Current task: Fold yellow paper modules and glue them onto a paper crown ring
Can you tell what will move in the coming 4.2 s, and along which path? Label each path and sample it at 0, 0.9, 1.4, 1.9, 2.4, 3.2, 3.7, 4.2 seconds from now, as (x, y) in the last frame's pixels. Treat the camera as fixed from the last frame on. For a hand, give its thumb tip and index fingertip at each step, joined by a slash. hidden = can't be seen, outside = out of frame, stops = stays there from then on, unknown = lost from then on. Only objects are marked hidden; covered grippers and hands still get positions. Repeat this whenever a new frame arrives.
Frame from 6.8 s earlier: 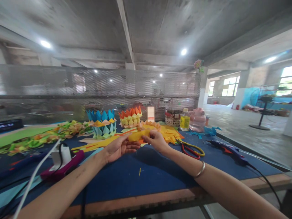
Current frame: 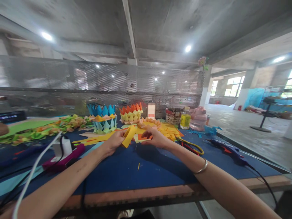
yellow paper sheet: (130, 136) (132, 138) (135, 138) (135, 138) (139, 135) (142, 135) (141, 133) (142, 131)
left hand: (134, 141)/(135, 139) (136, 137)/(136, 138) (136, 141)/(137, 137) (137, 141)/(138, 139) (138, 146)/(140, 141) (142, 145)/(143, 139) (142, 143)/(141, 138) (141, 141)/(140, 137)
right hand: (141, 145)/(140, 139) (180, 205)/(169, 212) (150, 149)/(141, 141) (140, 144)/(140, 146) (140, 143)/(142, 143) (143, 140)/(145, 142) (143, 139)/(145, 141) (141, 137)/(142, 135)

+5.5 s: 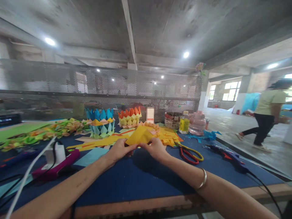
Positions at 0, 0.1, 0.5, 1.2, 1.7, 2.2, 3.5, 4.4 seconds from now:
left hand: (141, 146)/(135, 148) (141, 146)/(135, 148) (140, 145)/(135, 148) (140, 145)/(135, 148) (140, 143)/(137, 148) (132, 142)/(137, 132) (137, 143)/(135, 141) (139, 143)/(132, 129)
right hand: (139, 144)/(141, 145) (139, 143)/(140, 144) (141, 143)/(144, 145) (144, 140)/(147, 146) (137, 142)/(137, 142) (142, 140)/(144, 144) (136, 150)/(139, 143) (135, 149)/(137, 141)

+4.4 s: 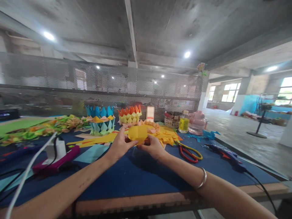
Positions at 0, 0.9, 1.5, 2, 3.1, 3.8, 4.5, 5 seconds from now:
yellow paper sheet: (138, 133) (138, 134) (139, 134) (139, 133) (135, 152) (131, 146) (136, 137) (138, 136)
left hand: (140, 141)/(132, 126) (139, 137)/(138, 134) (139, 140)/(134, 145) (133, 130)/(137, 138) (141, 146)/(140, 146) (137, 139)/(136, 139) (138, 149)/(140, 140) (140, 149)/(141, 143)
right hand: (136, 147)/(137, 139) (135, 148)/(138, 140) (136, 147)/(140, 138) (138, 146)/(141, 138) (143, 140)/(144, 132) (138, 150)/(134, 151) (140, 143)/(142, 142) (141, 141)/(143, 142)

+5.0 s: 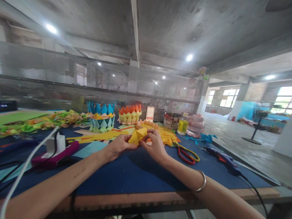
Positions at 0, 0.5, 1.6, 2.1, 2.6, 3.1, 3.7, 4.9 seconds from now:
left hand: (140, 149)/(141, 142) (142, 146)/(141, 141) (142, 145)/(140, 141) (141, 142)/(135, 148) (139, 139)/(135, 146) (134, 140)/(140, 134) (138, 140)/(139, 143) (138, 142)/(134, 139)
right hand: (141, 141)/(143, 142) (141, 139)/(144, 142) (140, 140)/(145, 134) (141, 139)/(147, 131) (137, 141)/(140, 139) (143, 140)/(142, 139) (139, 144)/(141, 138) (136, 146)/(139, 138)

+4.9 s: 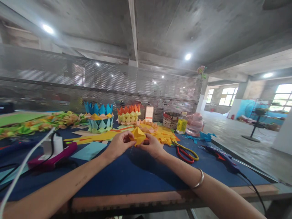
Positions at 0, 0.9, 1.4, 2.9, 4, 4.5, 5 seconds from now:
yellow paper sheet: (139, 136) (139, 134) (137, 135) (135, 133) (137, 135) (139, 134) (133, 146)
right hand: (135, 146)/(138, 138) (136, 145)/(140, 135) (135, 146)/(139, 138) (137, 138)/(138, 136) (135, 146)/(139, 136) (137, 146)/(140, 136) (138, 153)/(137, 141)

